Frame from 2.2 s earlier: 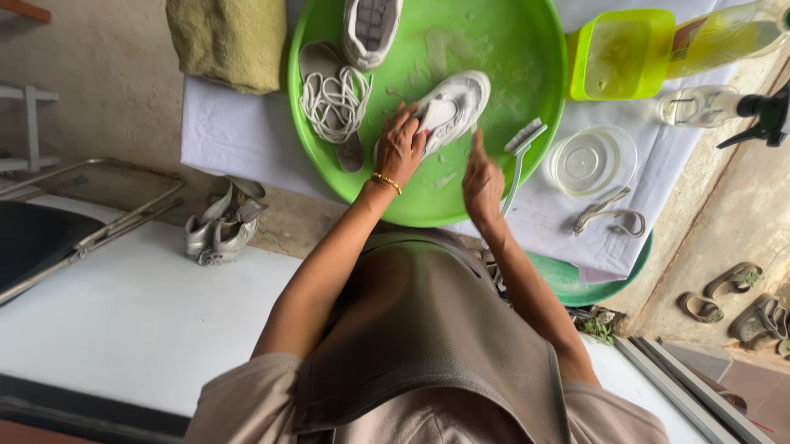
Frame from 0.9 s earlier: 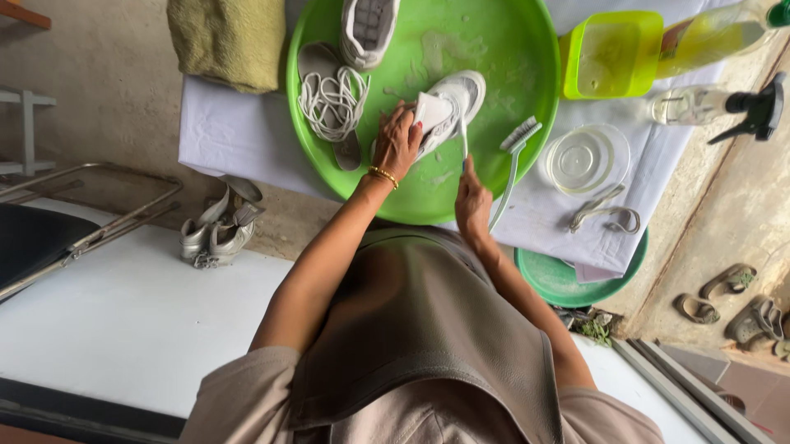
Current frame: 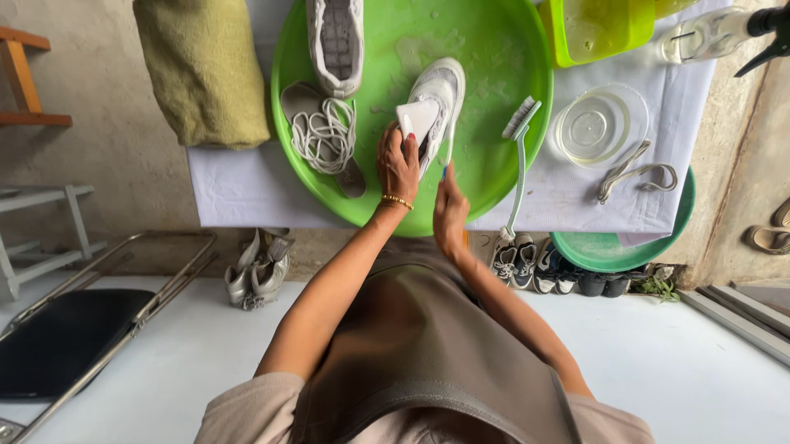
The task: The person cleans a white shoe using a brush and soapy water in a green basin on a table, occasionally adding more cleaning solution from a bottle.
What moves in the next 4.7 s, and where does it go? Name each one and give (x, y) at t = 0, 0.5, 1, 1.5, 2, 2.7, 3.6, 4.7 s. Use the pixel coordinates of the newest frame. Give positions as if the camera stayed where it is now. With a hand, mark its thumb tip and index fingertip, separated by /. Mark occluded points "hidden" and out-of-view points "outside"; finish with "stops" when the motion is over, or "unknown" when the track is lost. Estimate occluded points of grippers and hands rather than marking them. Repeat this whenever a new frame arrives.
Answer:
white sneaker: (431, 113) (429, 111) (428, 110) (421, 112) (417, 112) stops
white and blue toothbrush: (449, 150) (446, 148) (460, 117) (454, 131) (452, 108) (453, 106) (455, 103) (455, 99)
right hand: (444, 186)/(453, 164) (441, 178)/(451, 158) (456, 145)/(466, 123) (460, 169)/(462, 144) (457, 142)/(460, 119) (460, 139)/(460, 115) (468, 132)/(465, 106) (470, 127)/(465, 103)

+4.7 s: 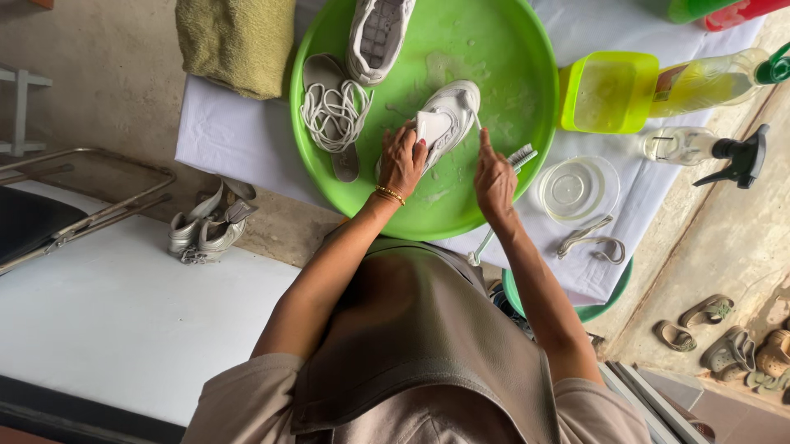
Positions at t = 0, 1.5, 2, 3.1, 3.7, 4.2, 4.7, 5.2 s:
white sneaker: (438, 126) (441, 123) (436, 148) (432, 127) (434, 127) stops
white and blue toothbrush: (478, 122) (502, 142) (499, 143) (481, 142) (475, 147) (499, 134) (624, 107) (613, 120)
left hand: (421, 141)/(417, 134) (449, 150)/(441, 92) (435, 156)/(428, 127) (434, 149)/(421, 105) (434, 139)/(418, 102) (427, 128)/(415, 114) (435, 134)/(417, 109) (440, 144)/(418, 117)
right hand: (484, 152)/(486, 129) (500, 172)/(509, 153) (497, 170)/(500, 156) (476, 171)/(487, 149) (474, 174)/(482, 154) (491, 166)/(501, 147) (621, 126)/(615, 134) (613, 143)/(611, 142)

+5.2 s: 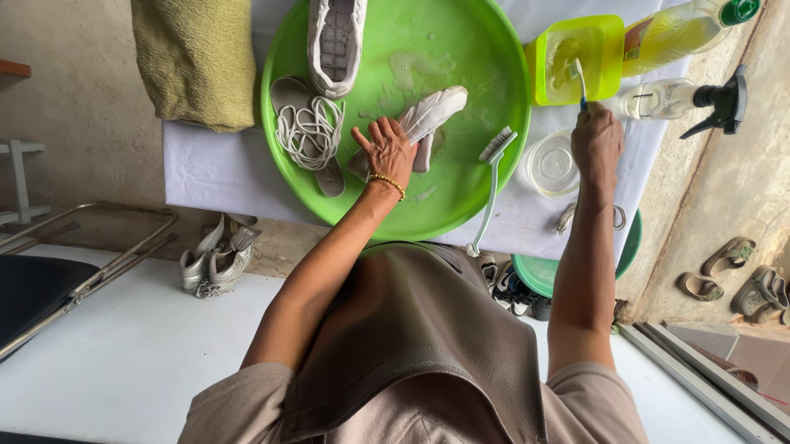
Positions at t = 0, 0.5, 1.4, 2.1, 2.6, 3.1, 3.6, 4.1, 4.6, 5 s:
white and blue toothbrush: (581, 89) (472, 123) (431, 141) (446, 133) (445, 122) (433, 125) (448, 121) (462, 116) (470, 113) (469, 110)
right hand: (585, 111)/(583, 111) (471, 153)/(472, 147) (453, 165)/(457, 150) (459, 152)/(464, 138) (459, 149)/(462, 136) (452, 151)/(456, 137) (458, 147)/(463, 132) (461, 145)/(465, 134) (464, 142)/(465, 134) (463, 138)/(461, 136)

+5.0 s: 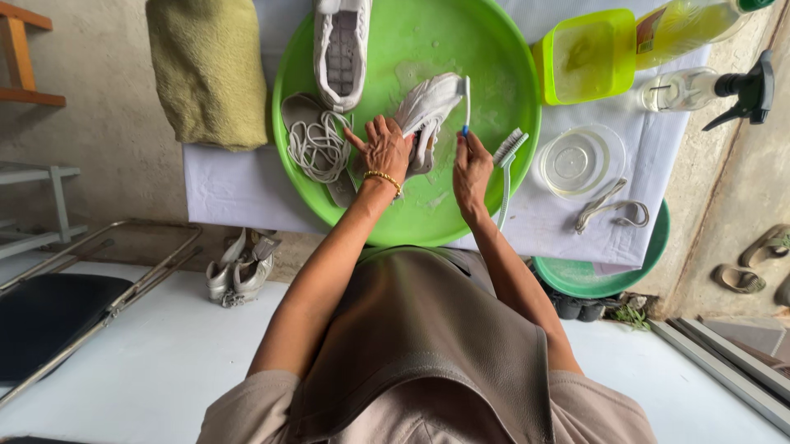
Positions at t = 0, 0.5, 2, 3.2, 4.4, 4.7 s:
white sneaker: (417, 121) (421, 121) (420, 133) (405, 132) stops
white and blue toothbrush: (468, 111) (432, 128) (494, 123) (481, 123) (437, 156) (433, 158)
left hand: (410, 135)/(389, 126) (417, 136)/(398, 131) (411, 148)/(399, 117) (417, 161)/(397, 111) stops
right hand: (463, 139)/(461, 138) (457, 148)/(458, 139) (496, 147)/(496, 152) (490, 144)/(488, 143) (465, 175)/(465, 167) (461, 174)/(461, 164)

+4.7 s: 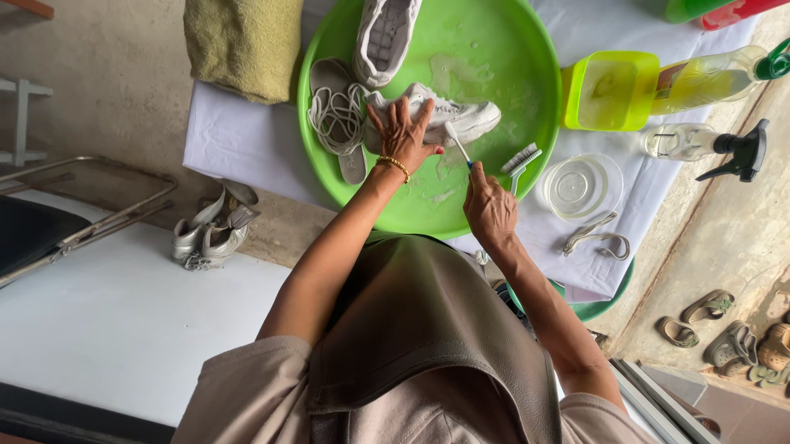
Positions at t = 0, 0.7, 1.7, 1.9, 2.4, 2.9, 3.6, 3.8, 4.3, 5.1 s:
white and blue toothbrush: (462, 149) (481, 139) (503, 139) (482, 145) (492, 140) (508, 131) (508, 128) (502, 119) (487, 145) (474, 133)
left hand: (443, 151)/(432, 96) (443, 151)/(432, 98) (441, 155)/(432, 102) (443, 156)/(433, 102) (440, 155)/(429, 100) (438, 156)/(428, 103) (433, 159)/(424, 106) (432, 155)/(423, 105) (430, 155)/(418, 102) (397, 119)/(403, 88)
right hand: (486, 171)/(488, 162) (482, 169)/(487, 158) (503, 161)/(503, 156) (497, 166)/(498, 162) (507, 159)/(506, 157) (511, 148)/(511, 150) (513, 140)/(517, 148) (508, 136)/(513, 142) (500, 161)/(501, 169) (491, 150)/(492, 148)

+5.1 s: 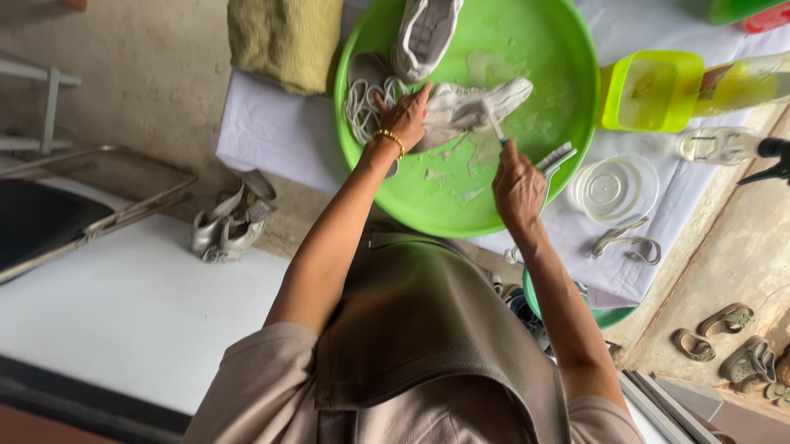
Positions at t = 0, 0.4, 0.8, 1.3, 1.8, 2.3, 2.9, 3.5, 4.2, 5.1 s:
white sneaker: (463, 112) (462, 116) (470, 114) (480, 121) (482, 118) (472, 113) (465, 111) (466, 108) (467, 105) (460, 110)
white and blue toothbrush: (497, 128) (530, 114) (510, 126) (501, 149) (486, 147) (487, 148) (631, 99) (608, 110) (493, 140) (512, 136)
left hand: (418, 114)/(426, 83) (422, 113)/(426, 83) (435, 124)/(427, 116) (485, 85)/(461, 101) (468, 87)/(452, 102) (464, 80)/(443, 96) (466, 77)/(444, 93) (466, 69)/(443, 88) (465, 70)/(449, 82) (464, 75)/(446, 85)
right hand: (515, 146)/(516, 144) (528, 137)/(529, 136) (516, 145)/(519, 141) (503, 173)/(501, 164) (491, 176)/(495, 162) (494, 173)/(498, 161) (630, 117)/(629, 126) (610, 142)/(597, 145) (498, 169)/(502, 160) (515, 158)/(512, 163)

